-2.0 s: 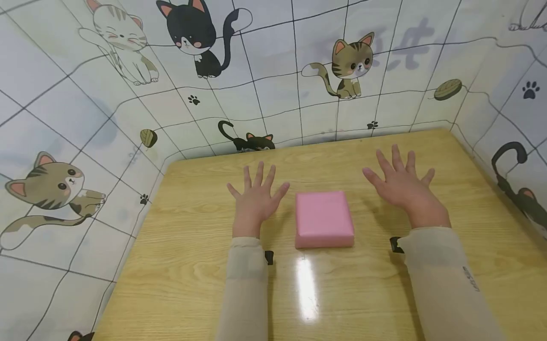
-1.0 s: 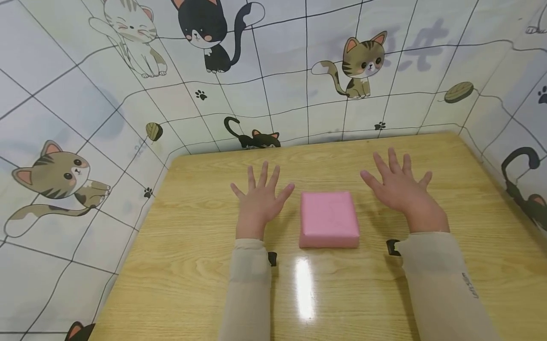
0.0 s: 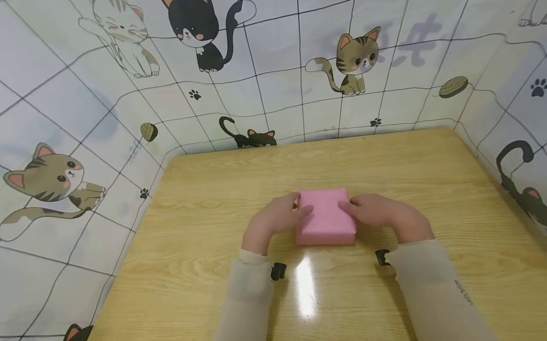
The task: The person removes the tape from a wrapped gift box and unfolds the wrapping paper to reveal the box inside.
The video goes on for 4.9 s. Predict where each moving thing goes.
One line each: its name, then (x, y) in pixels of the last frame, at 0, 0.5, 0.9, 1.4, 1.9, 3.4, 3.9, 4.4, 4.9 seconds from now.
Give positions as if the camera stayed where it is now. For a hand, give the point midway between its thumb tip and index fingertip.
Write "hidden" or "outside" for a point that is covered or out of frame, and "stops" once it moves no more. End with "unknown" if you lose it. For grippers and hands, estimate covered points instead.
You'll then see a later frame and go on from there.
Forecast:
pink wrapping paper: (326, 216) (326, 216) (323, 196) (311, 194) (325, 196) (322, 218) stops
left hand: (310, 200) (317, 201) (307, 177) (313, 178) (304, 179) (316, 195) (323, 195) (318, 191) (318, 187)
right hand: (347, 202) (341, 205) (338, 180) (327, 178) (334, 178) (328, 210) stops

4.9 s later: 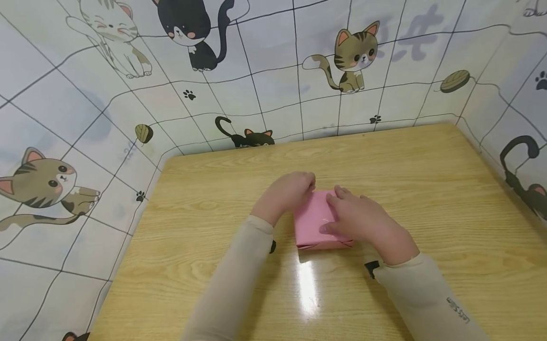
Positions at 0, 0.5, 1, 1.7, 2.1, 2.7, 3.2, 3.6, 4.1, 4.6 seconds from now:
left hand: (316, 187) (316, 181) (314, 177) (317, 201) (317, 208) (314, 219) (315, 220) (314, 220) (315, 202) (323, 198)
right hand: (327, 212) (327, 213) (327, 214) (325, 217) (326, 216) (336, 203) (329, 217) (327, 219) stops

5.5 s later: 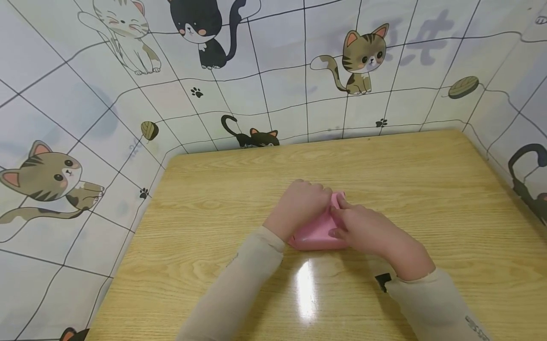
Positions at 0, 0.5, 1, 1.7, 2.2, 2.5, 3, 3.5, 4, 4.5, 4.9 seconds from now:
left hand: (326, 203) (322, 190) (320, 186) (316, 187) (310, 181) (316, 184) (319, 189) (332, 190) (328, 187) (320, 197) (312, 207)

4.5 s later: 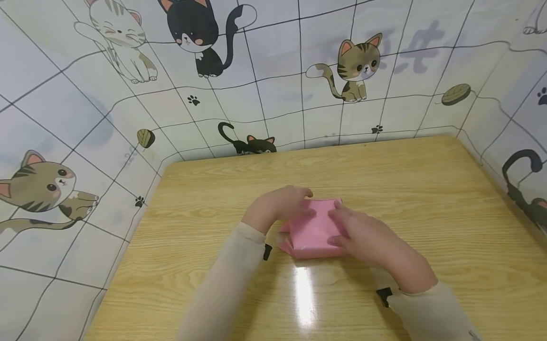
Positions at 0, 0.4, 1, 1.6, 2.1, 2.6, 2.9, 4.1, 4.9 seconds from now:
left hand: (317, 203) (309, 213) (316, 220) (319, 221) (317, 216) (319, 213) (325, 206) (314, 190) (306, 183)
right hand: (332, 225) (348, 213) (331, 213) (330, 231) stops

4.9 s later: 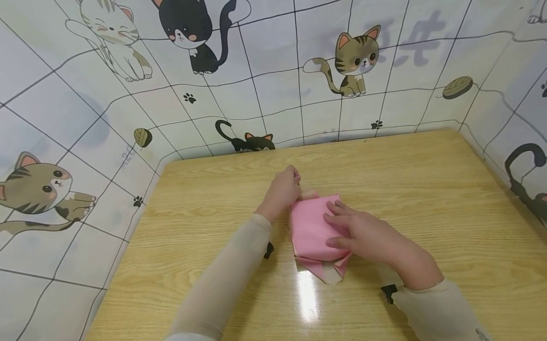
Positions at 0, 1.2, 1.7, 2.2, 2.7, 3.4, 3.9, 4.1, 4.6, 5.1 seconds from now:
pink wrapping paper: (316, 232) (314, 227) (316, 221) (316, 216) (316, 216) (320, 228) (322, 250) (322, 247) (327, 229) (329, 240)
blue gift box: hidden hidden hidden hidden hidden hidden (321, 237) (321, 232) (323, 187) (323, 187)
left hand: (304, 181) (298, 231) (289, 213) (300, 217) (302, 218) (311, 239) (301, 264) (304, 258) (307, 237) (293, 279)
right hand: (327, 229) (326, 219) (339, 214) (335, 213) (337, 216) (339, 222) (350, 267) (340, 252) (339, 228) (347, 224)

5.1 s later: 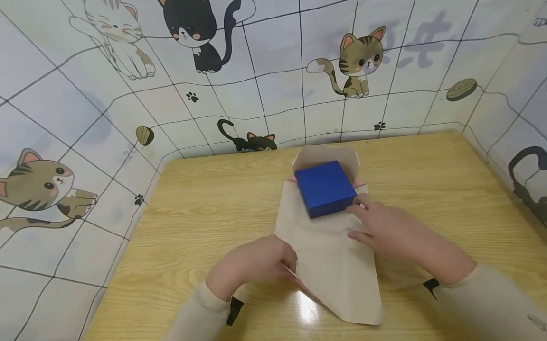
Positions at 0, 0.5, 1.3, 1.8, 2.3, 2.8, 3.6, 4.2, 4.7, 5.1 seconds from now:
pink wrapping paper: (332, 242) (342, 247) (340, 249) (337, 246) (330, 245) (327, 247) (320, 245) (317, 241) stops
blue gift box: (326, 188) (324, 199) (328, 208) (326, 207) (322, 206) (315, 208) stops
left hand: (295, 280) (323, 305) (304, 180) (288, 161) (285, 158) (280, 163) (278, 156) (277, 205) (271, 217) (267, 217)
right hand: (350, 225) (340, 200) (336, 209) (334, 209) (330, 208) (333, 184) (345, 166) (360, 205) (353, 201) (347, 198)

